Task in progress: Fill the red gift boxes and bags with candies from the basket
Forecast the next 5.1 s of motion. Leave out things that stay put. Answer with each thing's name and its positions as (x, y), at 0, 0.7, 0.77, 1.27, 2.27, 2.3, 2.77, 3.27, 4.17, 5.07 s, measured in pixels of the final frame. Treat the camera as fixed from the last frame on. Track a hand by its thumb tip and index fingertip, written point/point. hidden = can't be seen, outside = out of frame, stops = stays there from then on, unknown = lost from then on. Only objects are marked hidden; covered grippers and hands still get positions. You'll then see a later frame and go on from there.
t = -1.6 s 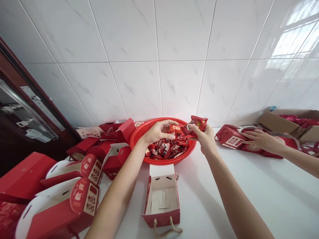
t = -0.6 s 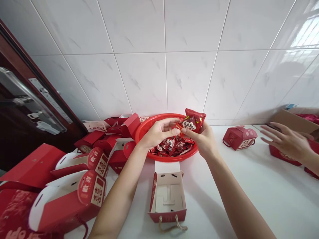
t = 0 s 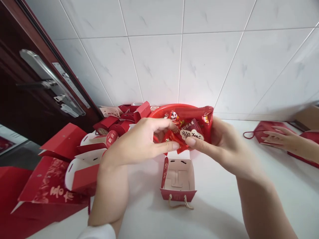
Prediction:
bunch of red candy packets: (192, 126) (177, 158) (178, 158) (175, 173) (170, 174) (170, 174) (177, 188) (178, 187) (179, 186) (174, 195)
orange-red wrapped candy: (172, 137) (163, 191) (162, 199) (157, 190) (155, 204) (155, 204) (155, 206) (155, 204) (157, 201) (174, 157)
left hand: (181, 145)/(179, 140) (167, 188)/(162, 198) (166, 191)/(163, 203) (155, 184)/(153, 194) (154, 200)/(153, 210) (154, 201)/(152, 210) (155, 202)/(152, 210) (156, 202)/(153, 212) (159, 198)/(157, 207) (180, 160)/(178, 165)
right hand: (185, 139)/(184, 127) (177, 157)/(178, 148) (178, 158)/(176, 150) (181, 173)/(178, 174) (183, 192)/(184, 199) (185, 192)/(185, 199) (179, 177)/(175, 175) (172, 174)/(172, 176) (181, 175)/(181, 180) (191, 170)/(192, 179)

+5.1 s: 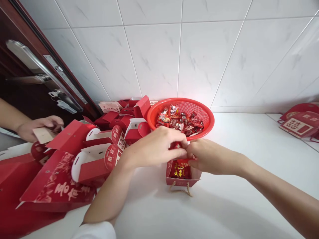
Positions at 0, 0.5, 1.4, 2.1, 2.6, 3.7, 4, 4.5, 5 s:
red gift box with beige rope handles: (182, 173) (182, 173) (180, 179) (182, 182) (183, 180) (188, 164) (189, 166) stops
left hand: (182, 149)/(181, 154) (171, 158)/(164, 163) (168, 163)/(171, 169) (168, 158)/(167, 168) (170, 158)/(168, 164) (177, 171)/(171, 159) (179, 159)/(178, 151) (179, 159)/(180, 148) (185, 156)/(183, 160)
right hand: (192, 159)/(194, 167) (191, 159)/(183, 165) (191, 160)/(189, 172) (189, 178)/(184, 177) (190, 175)/(183, 186) (210, 162)/(204, 145) (210, 172)/(197, 150) (207, 176)/(192, 161) (214, 174)/(198, 150)

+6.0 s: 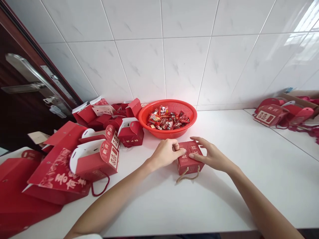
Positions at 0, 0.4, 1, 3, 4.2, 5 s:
red gift box with beige rope handles: (189, 157) (192, 154) (224, 142) (263, 123) stops
red gift box with red cord handles: (95, 160) (95, 160) (95, 160) (97, 158) (178, 159) (170, 164)
left hand: (186, 150)/(176, 153) (186, 154)/(178, 156) (187, 156)/(183, 158) (101, 140)/(96, 143) (181, 163)/(176, 172) (167, 173)/(164, 140)
right hand: (189, 152)/(188, 138) (193, 150)/(192, 136) (223, 143)/(221, 129) (220, 135)/(220, 133) (184, 155)/(184, 141) (190, 160)/(184, 148)

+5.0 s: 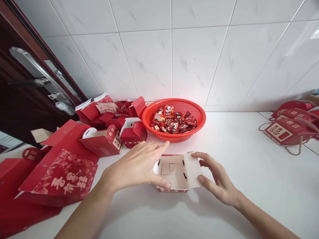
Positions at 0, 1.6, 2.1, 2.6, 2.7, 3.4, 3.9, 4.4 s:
bunch of dark red wrapped candies: hidden (189, 110) (194, 105) (193, 105) (193, 105) (191, 105) (196, 102) (193, 109)
left hand: (171, 186)/(169, 145) (177, 119)/(180, 118) (187, 124)/(189, 122) (184, 122)/(178, 121) (185, 121)/(178, 120) (178, 110)/(173, 113) (178, 103)/(173, 106) (180, 103)/(176, 107)
right hand: (198, 172)/(192, 156) (190, 107)/(187, 102) (194, 105)/(192, 102) (193, 107)/(191, 103) (193, 107)/(191, 103) (189, 105)/(191, 104) (193, 105)/(197, 101) (188, 115)/(187, 108)

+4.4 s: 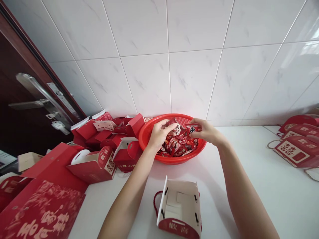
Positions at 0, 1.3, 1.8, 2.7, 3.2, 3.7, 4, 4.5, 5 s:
bunch of dark red wrapped candies: (193, 129) (189, 130) (191, 129) (186, 127) (197, 118) (199, 119) (198, 119) (192, 128) (196, 120)
left hand: (179, 124)/(174, 127) (168, 152)/(174, 152) (177, 148)/(174, 147) (185, 127)/(179, 128) (177, 141)/(179, 138) (188, 146)/(187, 143) (186, 133)/(183, 130) (184, 127)/(182, 133) (168, 131)/(167, 129)
right hand: (188, 136)/(187, 127) (187, 130)/(192, 132) (191, 131)/(194, 131) (184, 130)/(186, 126) (191, 125)/(196, 117) (194, 125)/(197, 118) (193, 125)/(193, 119) (187, 130)/(186, 126) (194, 122)/(194, 117)

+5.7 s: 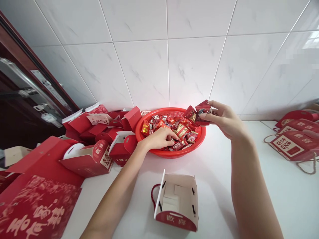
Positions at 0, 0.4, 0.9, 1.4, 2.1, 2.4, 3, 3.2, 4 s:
left hand: (174, 143)/(179, 142) (174, 150)/(180, 142) (174, 149)/(180, 144) (171, 144)/(180, 141) (171, 139)/(180, 140) (169, 135)/(175, 133) (157, 136)/(160, 133) (160, 138)/(164, 133) (163, 136)/(168, 137)

